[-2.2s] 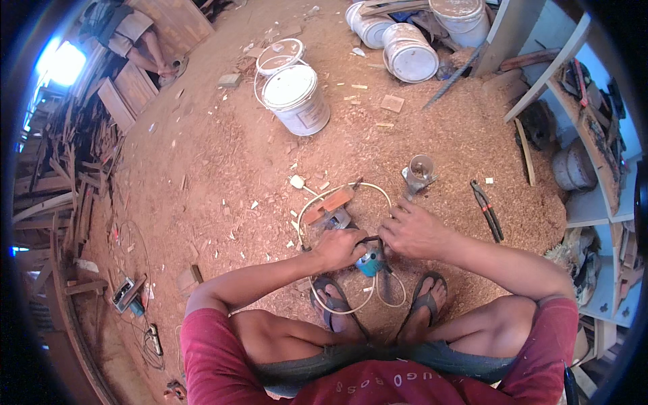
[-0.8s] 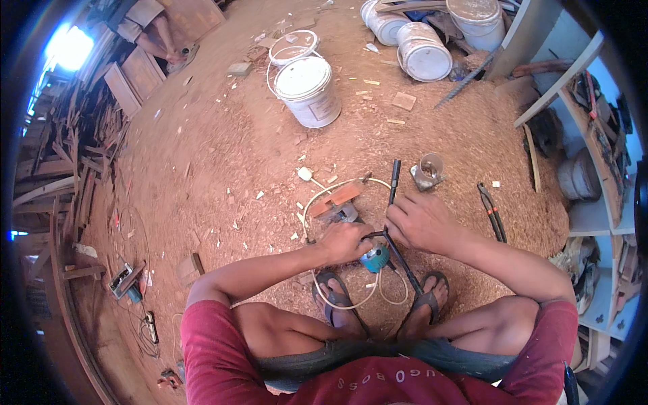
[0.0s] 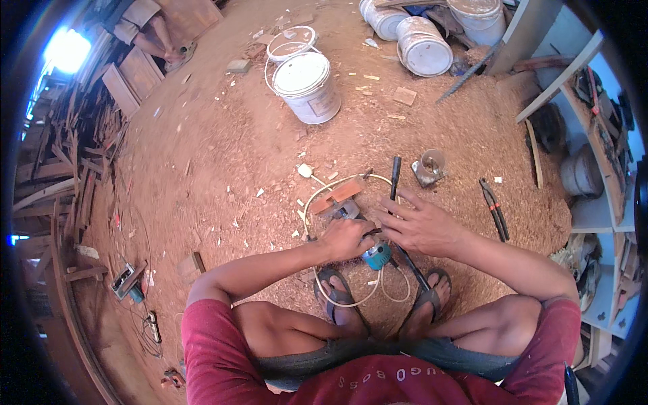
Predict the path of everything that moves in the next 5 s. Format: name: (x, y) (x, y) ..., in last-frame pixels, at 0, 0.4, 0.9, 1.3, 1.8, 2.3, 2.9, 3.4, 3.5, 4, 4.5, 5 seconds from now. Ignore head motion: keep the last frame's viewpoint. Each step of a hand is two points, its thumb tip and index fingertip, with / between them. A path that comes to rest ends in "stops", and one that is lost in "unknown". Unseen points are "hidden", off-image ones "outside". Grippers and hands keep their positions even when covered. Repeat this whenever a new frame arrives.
right hand: (396, 236)/(391, 223) (388, 225)/(400, 220) (388, 234)/(397, 227) (398, 232)/(396, 221) (397, 227)/(399, 218) (398, 234)/(403, 228) (397, 232)/(401, 222) (390, 230)/(396, 223) (388, 226)/(388, 215) (388, 219)/(400, 221) (390, 237)/(401, 226) (398, 230)/(394, 219)

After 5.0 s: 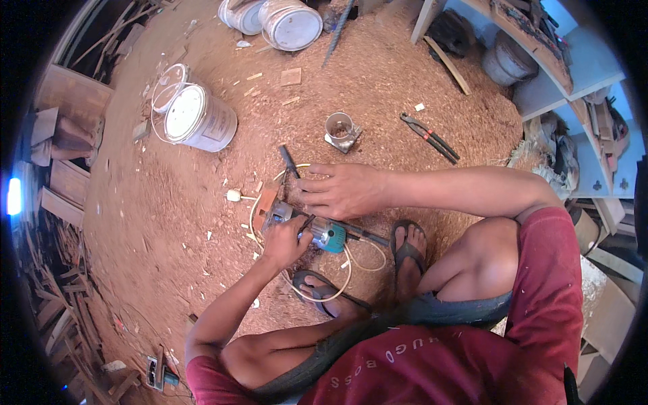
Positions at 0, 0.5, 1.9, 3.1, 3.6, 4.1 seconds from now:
right hand: (326, 213)/(318, 204) (322, 211)/(316, 201) (328, 213)/(328, 202) (312, 214)/(330, 206) (333, 208)/(333, 201) (331, 206)/(319, 201)

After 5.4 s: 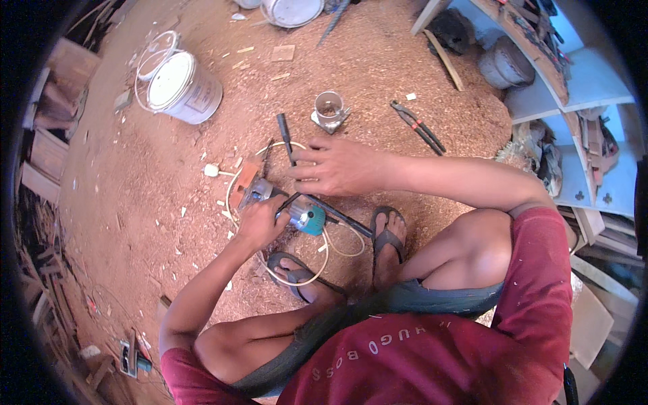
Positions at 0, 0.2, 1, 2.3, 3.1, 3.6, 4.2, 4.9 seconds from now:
right hand: (316, 189)/(303, 183) (313, 188)/(310, 180) (305, 193)/(322, 185) (308, 196)/(317, 189) (309, 187)/(312, 176) (305, 193)/(316, 189) (310, 189)/(317, 190) (303, 187)/(315, 179)

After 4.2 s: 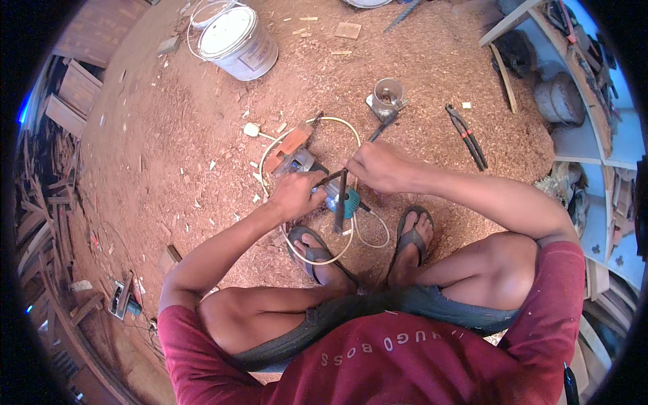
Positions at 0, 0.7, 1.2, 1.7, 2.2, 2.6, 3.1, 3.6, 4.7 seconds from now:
black Y-shaped socket wrench: (344, 171) (348, 176) (349, 176) (353, 173) (356, 173) (353, 175) (356, 176) (355, 176) (360, 173)
left hand: (321, 194)/(321, 180) (322, 194)/(323, 179) (293, 197)/(293, 187) (315, 204)/(310, 194) (317, 202)/(311, 195) (317, 199)/(305, 189) (319, 194)/(307, 188) (313, 194)/(307, 188) (314, 194)/(307, 189)
right hand: (356, 171)/(363, 173) (353, 168)/(366, 162) (360, 178)/(348, 172) (346, 168)/(359, 168) (357, 174)/(360, 171) (365, 182)/(359, 176) (364, 183)/(353, 177) (359, 184)/(351, 175) (345, 170)/(349, 178)

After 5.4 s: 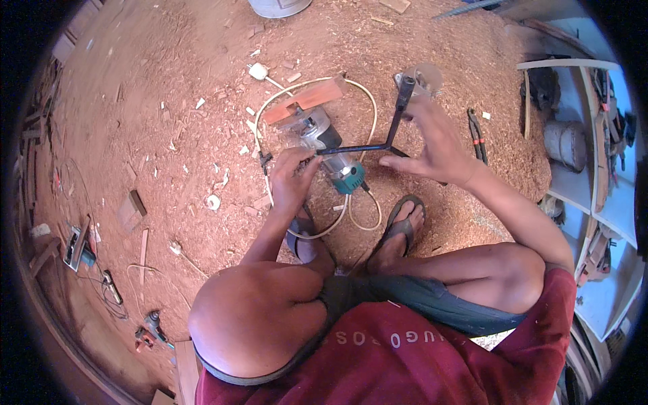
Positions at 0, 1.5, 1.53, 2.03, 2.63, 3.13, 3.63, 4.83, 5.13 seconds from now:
black Y-shaped socket wrench: (388, 147) (374, 154) (374, 154) (377, 151) (383, 152) (373, 139) (378, 154) (369, 153) (374, 149)
left hand: (317, 160)/(309, 153) (332, 162)/(336, 143) (333, 162)/(338, 144) (332, 160)/(329, 149) (333, 160)/(340, 146) (342, 157)/(344, 140) (342, 157)/(337, 149) (313, 164)/(307, 152) (314, 161)/(311, 150)
right hand: (391, 150)/(384, 118) (381, 163)/(365, 159) (382, 161)/(366, 157) (388, 151)/(417, 161) (393, 154)/(399, 139) (391, 168)/(373, 155) (378, 164)/(374, 139) (384, 166)/(383, 162) (391, 162)/(387, 159)

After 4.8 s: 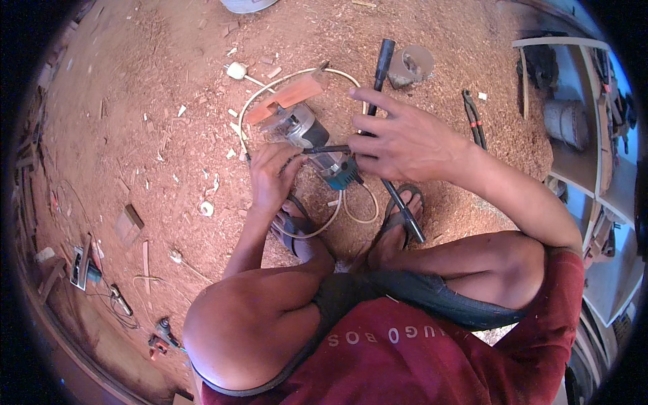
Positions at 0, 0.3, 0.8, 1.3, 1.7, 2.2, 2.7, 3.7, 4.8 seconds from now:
black Y-shaped socket wrench: (361, 148) (366, 143) (369, 138) (364, 144) (367, 145) (367, 147) (366, 143) (376, 147) (377, 149)
left hand: (304, 162)/(297, 149) (304, 158)/(300, 147) (305, 160)/(299, 148) (302, 157)/(301, 145) (308, 160)/(299, 145) (325, 157)/(324, 144) (350, 159)/(350, 137) (363, 156)/(352, 145) (358, 155)/(349, 146)
right hand: (377, 163)/(377, 159) (385, 158)/(380, 154) (386, 149)/(381, 145) (379, 157)/(376, 152) (380, 154)/(374, 151) (372, 145)/(385, 138) (365, 143)/(380, 150) (386, 157)/(392, 145) (379, 162)/(393, 149)

